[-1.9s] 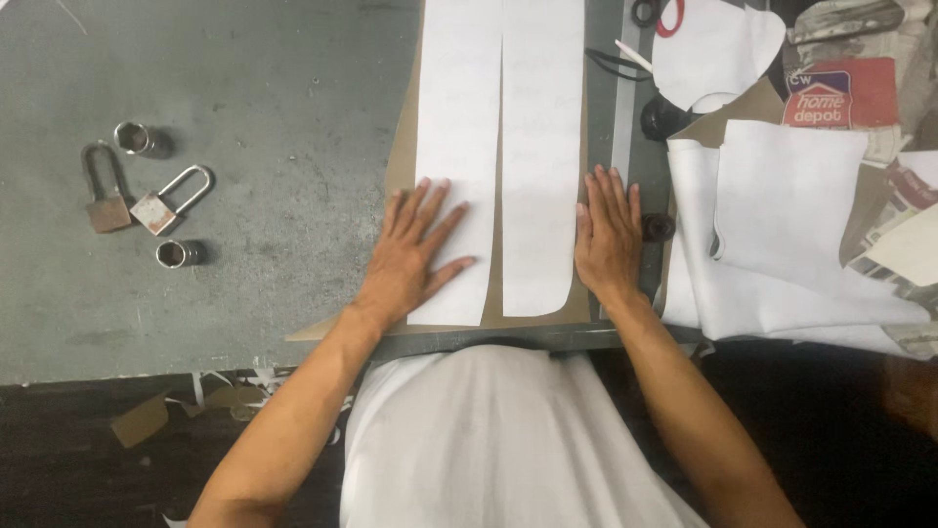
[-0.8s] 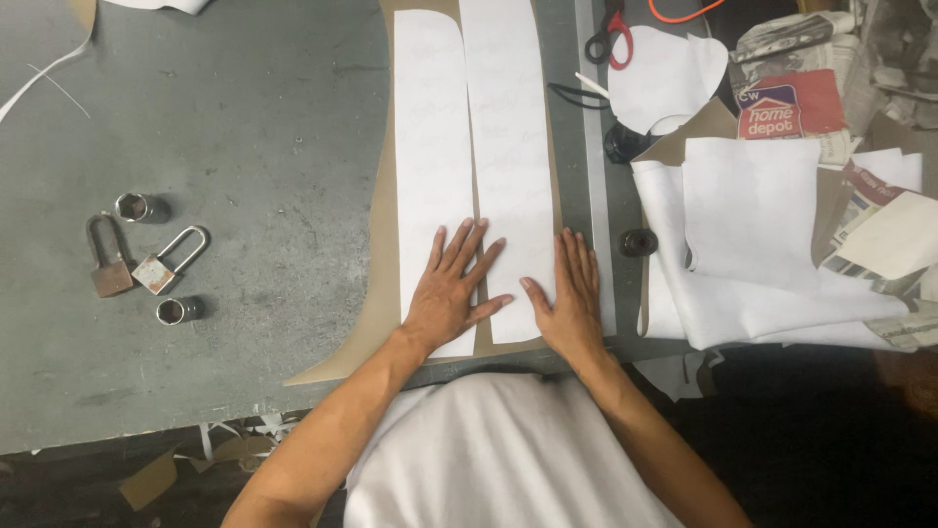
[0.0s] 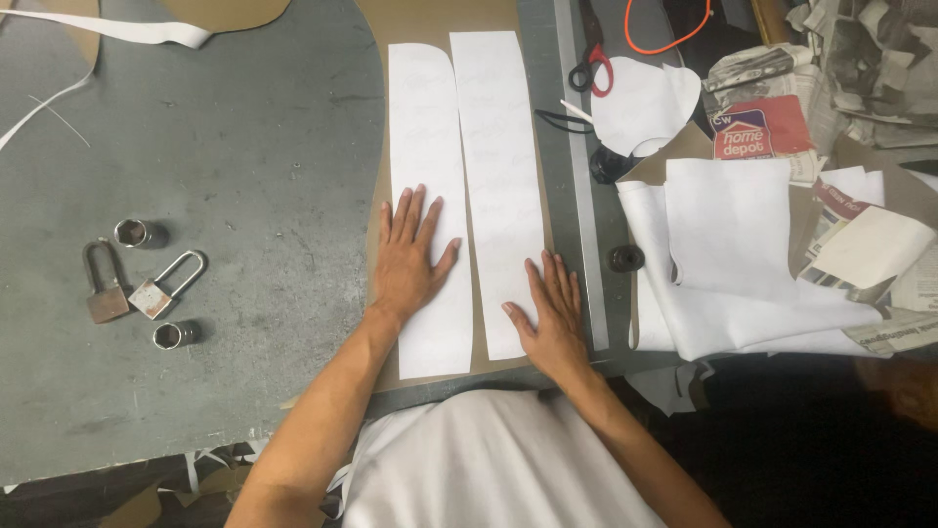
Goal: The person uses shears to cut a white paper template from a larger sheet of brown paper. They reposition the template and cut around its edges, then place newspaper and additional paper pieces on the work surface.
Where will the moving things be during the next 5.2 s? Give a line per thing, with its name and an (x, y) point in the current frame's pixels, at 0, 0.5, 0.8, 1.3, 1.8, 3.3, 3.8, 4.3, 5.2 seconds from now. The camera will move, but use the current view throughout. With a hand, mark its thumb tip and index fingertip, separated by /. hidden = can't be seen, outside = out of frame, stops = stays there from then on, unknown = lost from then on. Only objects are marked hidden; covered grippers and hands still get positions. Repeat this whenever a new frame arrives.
white paper template strip: (498, 191) (498, 191) (499, 197) (629, 246) (497, 219) (494, 196) stops
left hand: (457, 245)/(435, 200) (452, 241)/(430, 199) (450, 239)/(431, 195) (596, 275)/(616, 237) (478, 114)/(428, 51) (482, 256)/(477, 173) (480, 265)/(475, 173) (483, 268)/(474, 175) (487, 252)/(475, 166)
right hand: (506, 308)/(530, 262) (504, 306)/(535, 260) (517, 299)/(524, 259) (636, 281)/(705, 240) (535, 321)/(546, 292) (545, 326)/(548, 303) (564, 320)/(561, 301) (559, 332)/(556, 315) (553, 333)/(555, 311)

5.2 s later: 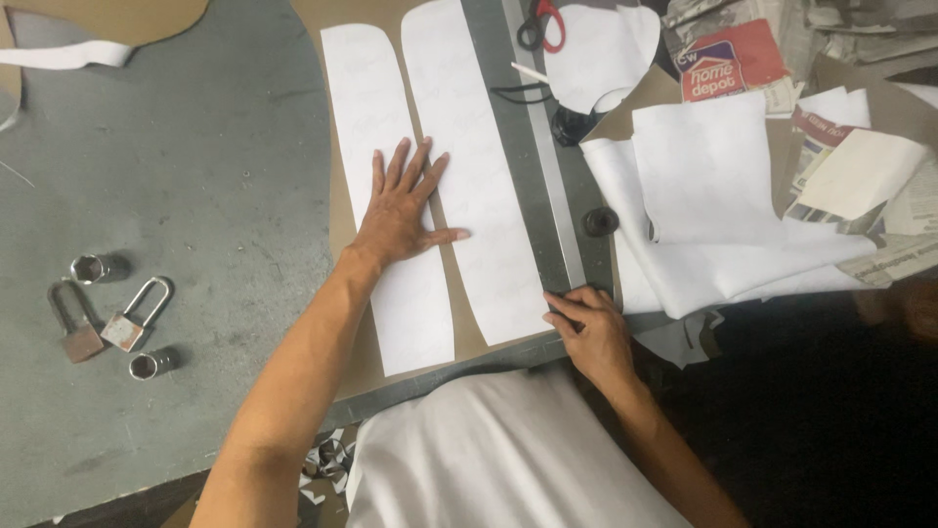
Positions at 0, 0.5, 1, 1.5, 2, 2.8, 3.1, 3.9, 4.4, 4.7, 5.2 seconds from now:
white paper template strip: (387, 198) (387, 198) (387, 198) (373, 206) outside (384, 172) (383, 188) stops
rusty brown padlock: (78, 330) (78, 330) (78, 330) (78, 330) (78, 330) (78, 330) (78, 330) (78, 330) (61, 310) (72, 312) (77, 323)
left hand: (469, 244)/(445, 156) (442, 188)/(404, 133) (354, 94)/(364, 36) (336, 95)/(333, 61) outside (413, 303)/(408, 304) (413, 337)/(409, 347) (149, 291)/(107, 298) (164, 306)/(123, 317) (161, 309)/(105, 321) (153, 335)/(123, 327)
right hand: (546, 319)/(546, 297) (545, 321)/(545, 295) (544, 319)/(544, 292) (540, 314)/(540, 288) (542, 322)/(543, 295) (548, 322)/(548, 295) (547, 322)/(547, 294) (532, 321)/(528, 293) (532, 321)/(527, 296) (569, 292)/(567, 265) (589, 270)/(592, 250)

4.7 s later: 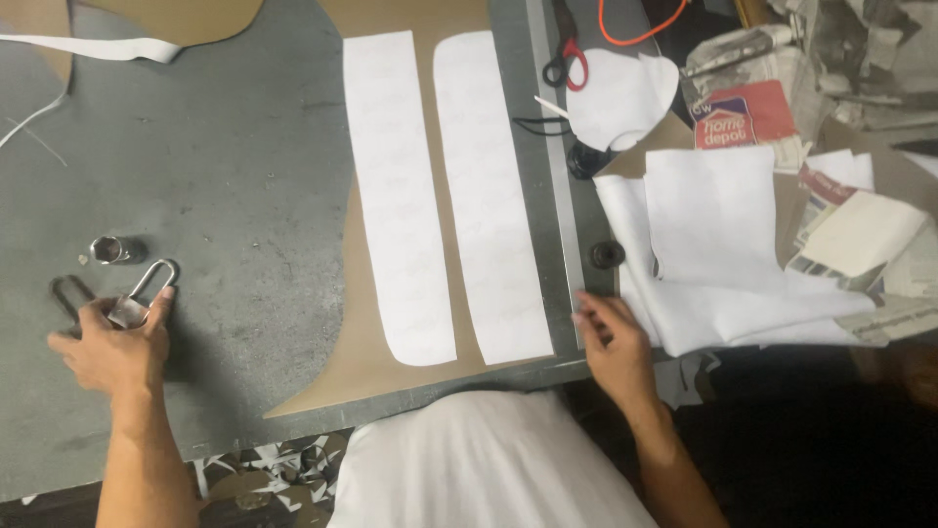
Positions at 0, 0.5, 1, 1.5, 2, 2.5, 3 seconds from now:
chrome socket: hidden hidden (388, 321) (530, 363) (593, 386) stops
rusty brown padlock: (78, 301) (83, 312) (79, 341) stops
silver padlock: (139, 299) (138, 300) (133, 322) stops
left hand: (165, 303)/(108, 312) (155, 329)/(127, 319) (401, 303)/(391, 280) (528, 315)/(531, 276) (484, 325)/(477, 243) stops
right hand: (575, 318)/(575, 291) (595, 298)/(600, 279) (525, 329)/(498, 317) (532, 337)/(512, 342) (565, 362)/(568, 345) (558, 365)/(558, 343) (560, 362)/(565, 339)

